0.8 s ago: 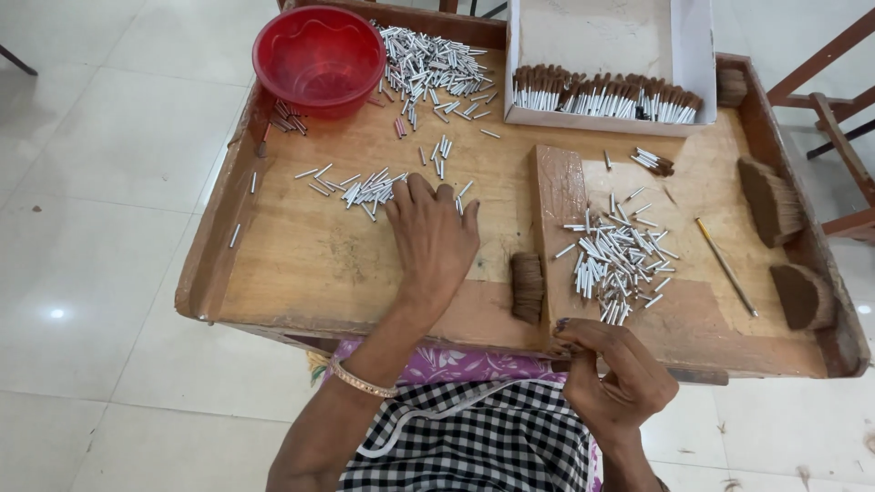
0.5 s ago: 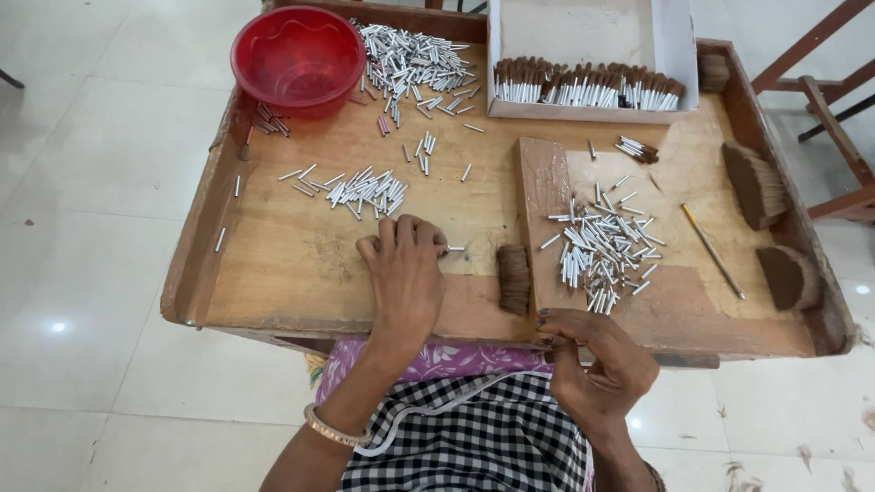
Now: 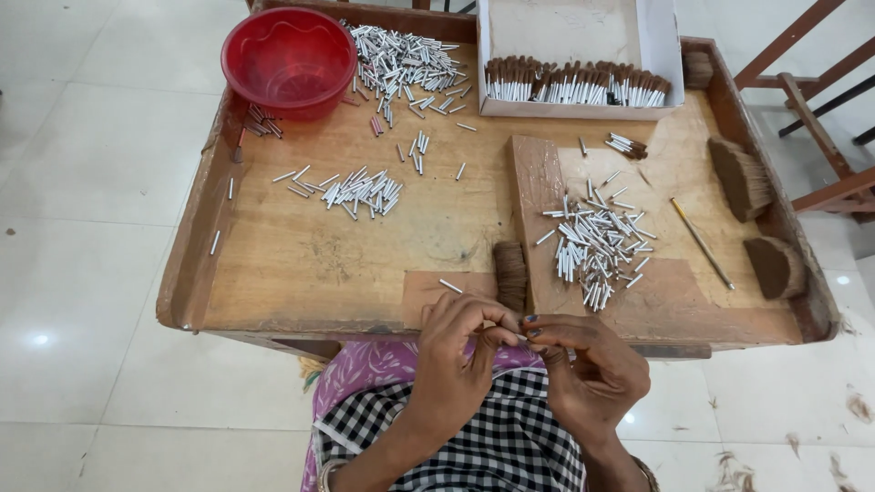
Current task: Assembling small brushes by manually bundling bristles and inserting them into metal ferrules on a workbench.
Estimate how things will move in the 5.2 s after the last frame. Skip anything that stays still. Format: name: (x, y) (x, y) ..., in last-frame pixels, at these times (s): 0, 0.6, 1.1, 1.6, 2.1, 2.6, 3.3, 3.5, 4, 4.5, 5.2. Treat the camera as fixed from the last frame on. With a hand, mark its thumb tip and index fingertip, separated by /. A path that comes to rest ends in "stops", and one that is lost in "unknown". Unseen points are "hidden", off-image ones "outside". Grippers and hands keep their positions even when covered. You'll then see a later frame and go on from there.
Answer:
small silver metal ferrule: (520, 338) (499, 331) (496, 332) (508, 343) hidden hidden hidden hidden hidden hidden hidden
small tuft of brown bristles: (532, 340) (513, 335) (511, 336) (517, 346) hidden hidden hidden hidden hidden hidden hidden
small tuft of brown bristles: hidden hidden hidden hidden hidden hidden (531, 315) (530, 321) (474, 310) (471, 305) (468, 298)
left hand: (504, 335)/(507, 327) (482, 323)/(476, 317) (471, 325)/(475, 323) (486, 334)/(489, 337) (506, 319)/(489, 261) (506, 287)/(503, 255) (517, 305)/(512, 300) (517, 317)/(516, 312) (462, 316)/(459, 311) (504, 287)/(502, 261) (462, 354)/(446, 296)
right hand: (539, 332)/(541, 331) (525, 331)/(519, 311) (521, 342)/(516, 308) (533, 341)/(526, 338) (562, 278)/(573, 255) (517, 279)/(519, 263) (533, 330)/(548, 280) (555, 318)/(540, 302) (559, 283)/(553, 262) (518, 285)/(519, 272) (484, 312)/(477, 293)

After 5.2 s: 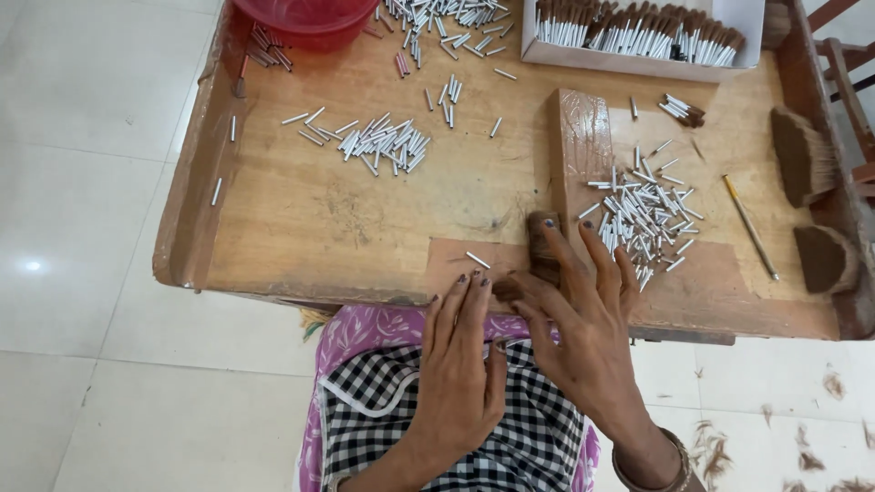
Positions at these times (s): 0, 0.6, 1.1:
left hand: (492, 348)/(480, 285) (507, 359)/(492, 291) (478, 344)/(461, 279)
right hand: (520, 305)/(515, 284) (531, 333)/(549, 278) (542, 295)/(527, 287)

